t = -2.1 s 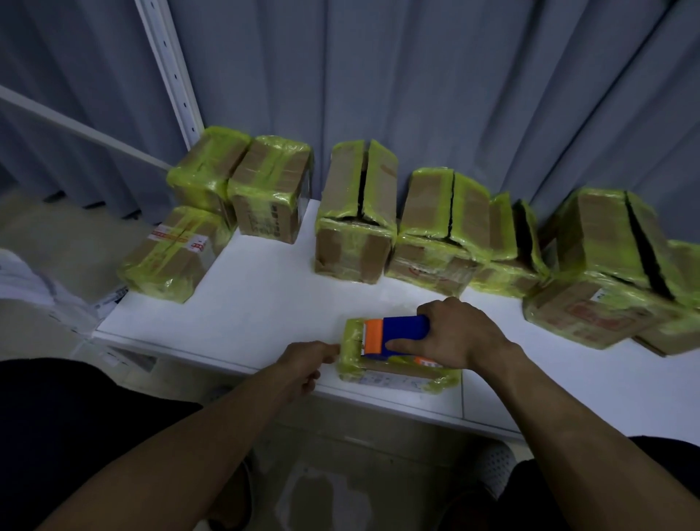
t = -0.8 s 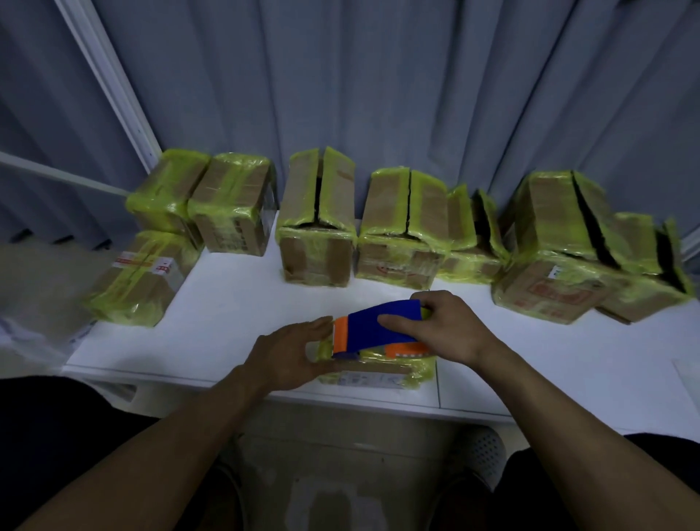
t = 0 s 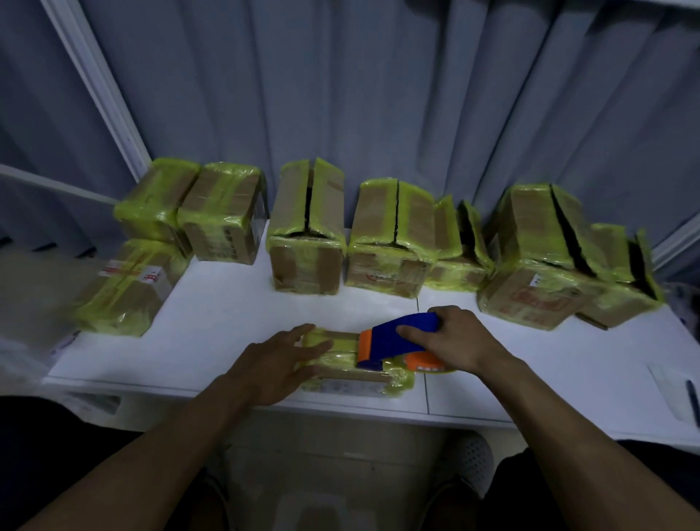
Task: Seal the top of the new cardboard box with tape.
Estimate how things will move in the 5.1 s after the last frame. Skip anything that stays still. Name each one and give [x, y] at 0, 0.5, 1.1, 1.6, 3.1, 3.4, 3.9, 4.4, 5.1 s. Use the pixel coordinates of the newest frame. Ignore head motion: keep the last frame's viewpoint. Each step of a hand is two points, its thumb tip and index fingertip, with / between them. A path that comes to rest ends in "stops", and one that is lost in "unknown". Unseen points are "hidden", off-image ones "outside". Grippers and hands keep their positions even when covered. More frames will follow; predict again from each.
blue and orange tape dispenser: [401, 339] [379, 340] [400, 344] [365, 349] [358, 353] [364, 353] [387, 367] [386, 372] [412, 401]
small cardboard box with yellow tape: [358, 362] [341, 358] [343, 358] [308, 355] [290, 348] [291, 346] [297, 346] [298, 344] [303, 343]
left hand: [315, 366]/[331, 337] [344, 386]/[328, 334] [325, 382]/[319, 352] [282, 372]/[299, 329] [313, 393]/[312, 334] [321, 377]/[312, 335] [327, 381]/[328, 336] [338, 385]/[333, 338] [335, 387]/[334, 340]
right hand: [399, 323]/[418, 331] [374, 323]/[397, 332] [402, 323]/[421, 341] [358, 331]/[378, 345] [344, 342]/[367, 352] [356, 346]/[375, 361] [378, 359]/[394, 371] [367, 362]/[400, 380] [397, 389]/[422, 404]

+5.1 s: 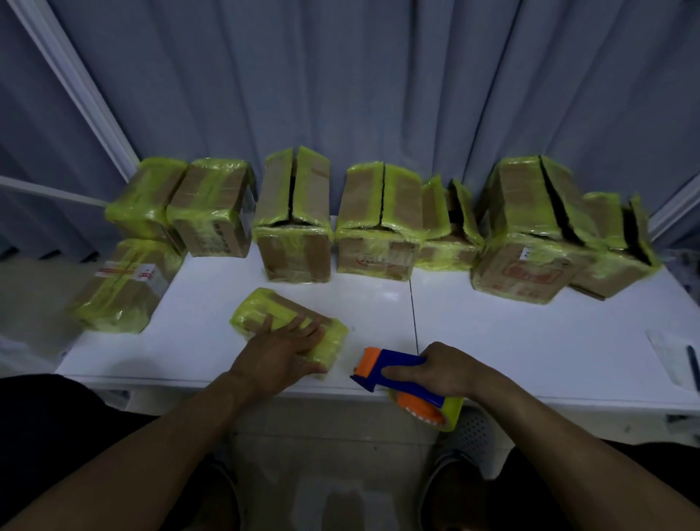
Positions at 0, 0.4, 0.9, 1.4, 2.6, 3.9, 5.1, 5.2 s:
blue and orange tape dispenser: [400, 378] [380, 374] [370, 368] [386, 365] [363, 363] [356, 367] [340, 356] [340, 355]
small cardboard box with yellow tape: [291, 328] [289, 328] [289, 326] [286, 326] [304, 318] stops
left hand: [322, 368]/[324, 325] [323, 368]/[323, 326] [324, 366]/[324, 327] [319, 370]/[320, 325] [303, 335]/[313, 345] [293, 356]/[293, 347] [269, 363]/[272, 354] [272, 363]/[274, 352]
right hand: [383, 367]/[411, 381] [358, 363]/[389, 376] [347, 358]/[380, 370] [366, 358]/[407, 363] [359, 371]/[374, 370] [354, 373]/[363, 374] [327, 368]/[355, 346] [326, 368]/[354, 344]

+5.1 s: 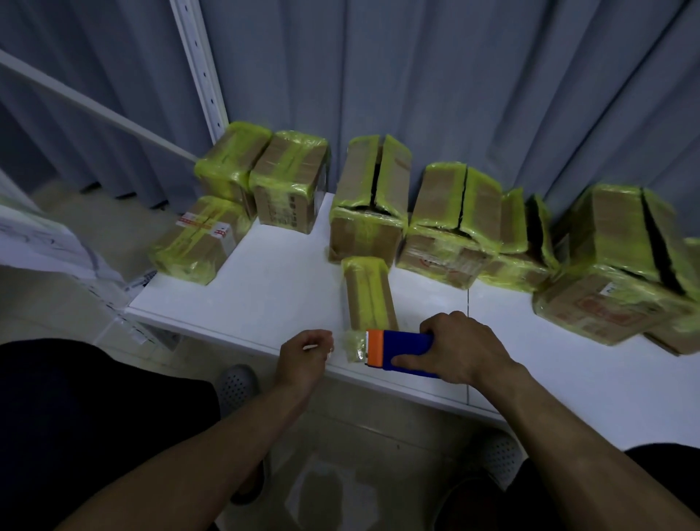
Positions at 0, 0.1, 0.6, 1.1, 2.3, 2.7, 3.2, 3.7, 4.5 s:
blue and orange tape dispenser: [405, 351] [404, 350] [403, 348] [408, 350] [440, 363] [430, 366] [457, 374] [428, 366] [453, 383]
small cardboard box with yellow tape: [369, 307] [369, 307] [369, 307] [380, 303] [395, 310] [387, 309] [394, 311] [379, 306] [383, 306]
left hand: [328, 342]/[333, 334] [331, 342]/[334, 332] [347, 340]/[329, 321] [360, 354]/[364, 324] [374, 366]/[380, 341] [375, 367]/[380, 343] [380, 352]/[378, 338] [340, 370]/[376, 341] [365, 348]/[366, 332]
right hand: [392, 361]/[420, 345] [391, 359]/[418, 342] [389, 355]/[418, 337] [395, 355]/[422, 338] [428, 369]/[460, 361] [419, 373]/[444, 361] [450, 380]/[476, 375] [420, 370]/[443, 360] [445, 388]/[473, 388]

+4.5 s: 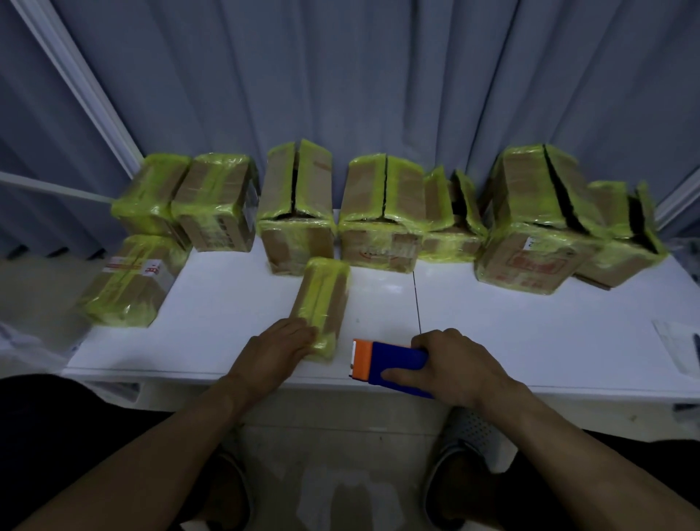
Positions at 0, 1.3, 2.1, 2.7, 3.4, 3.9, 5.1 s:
blue and orange tape dispenser: [393, 366] [363, 356] [378, 338] [380, 334] [376, 342] [371, 358] [364, 362]
small cardboard box with yellow tape: [320, 308] [317, 306] [328, 313] [320, 337] [322, 313] stops
left hand: [310, 352]/[312, 336] [326, 361]/[324, 338] [324, 347]/[305, 318] [322, 336]/[300, 318] [303, 319]/[310, 319] [313, 345]/[321, 352] [282, 337]/[286, 335]
right hand: [384, 373]/[413, 366] [350, 356]/[381, 345] [368, 337]/[406, 347] [371, 331]/[402, 344] [372, 338]/[397, 352] [367, 361]/[386, 368] [362, 363]/[381, 368]

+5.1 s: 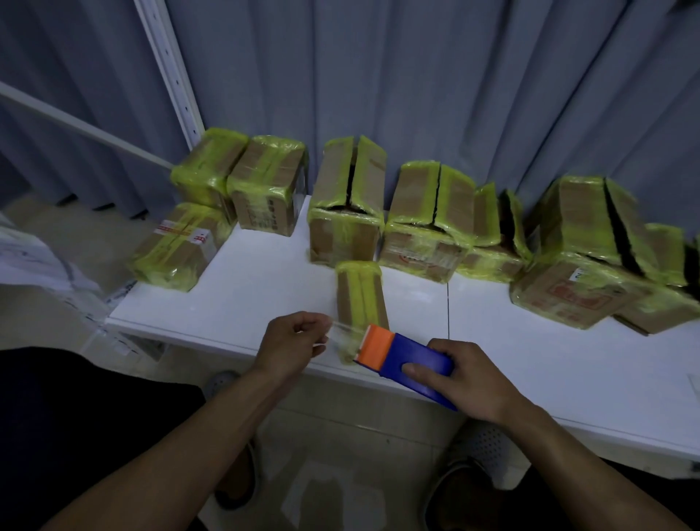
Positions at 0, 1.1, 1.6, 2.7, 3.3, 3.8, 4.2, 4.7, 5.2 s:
blue and orange tape dispenser: [407, 362] [385, 352] [388, 351] [407, 356] [415, 357] [419, 365] [429, 365] [422, 361] [406, 364]
small cardboard box with yellow tape: [361, 308] [361, 308] [361, 308] [376, 307] [376, 308] [375, 309] [374, 311] [369, 309] [366, 302]
left hand: [326, 324]/[329, 323] [328, 345]/[329, 335] [345, 340]/[346, 330] [354, 356]/[362, 319] [366, 357]/[367, 321] [360, 351]/[359, 336] [350, 353]/[366, 324] [361, 369]/[373, 341] [334, 354]/[354, 335]
right hand: [407, 364]/[421, 372] [375, 359]/[403, 347] [377, 356]/[407, 348] [401, 358]/[428, 355] [405, 359]/[435, 351] [413, 369]/[441, 362] [420, 367]/[450, 361] [412, 363]/[444, 360] [399, 367]/[426, 364]

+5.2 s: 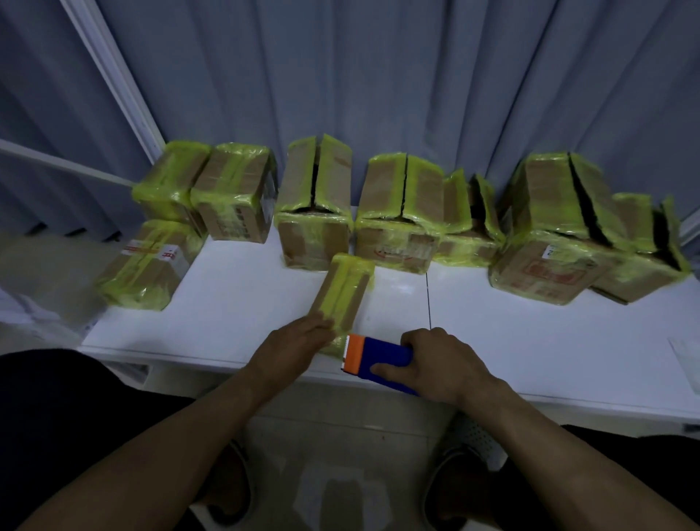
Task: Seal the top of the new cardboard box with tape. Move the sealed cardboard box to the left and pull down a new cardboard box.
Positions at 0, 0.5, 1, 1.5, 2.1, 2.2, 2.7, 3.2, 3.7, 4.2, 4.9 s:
blue and orange tape dispenser: [381, 361] [401, 367] [413, 375] [399, 361] [382, 358] [381, 358] [404, 348] [373, 324] [290, 296] [267, 275] [356, 187]
small cardboard box with yellow tape: [340, 302] [348, 307] [352, 308] [351, 308] [349, 305] [349, 304] [352, 301] [338, 321] [215, 293] [192, 256] [194, 229]
left hand: [313, 358]/[331, 336] [323, 359]/[341, 334] [335, 351]/[340, 337] [334, 352]/[341, 338] [340, 355]/[344, 335] [340, 355]/[344, 336] [356, 347]/[331, 302] [339, 368]/[331, 325] [228, 322]/[205, 297] [203, 283]/[185, 263] [320, 193]/[306, 187]
right hand: [373, 365]/[402, 358] [392, 372]/[422, 364] [405, 384]/[434, 379] [390, 362]/[418, 359] [373, 359]/[402, 360] [373, 359]/[400, 354] [397, 348]/[430, 356] [365, 322]/[399, 338] [276, 290]/[311, 309] [249, 278]/[279, 289] [345, 184]/[362, 207]

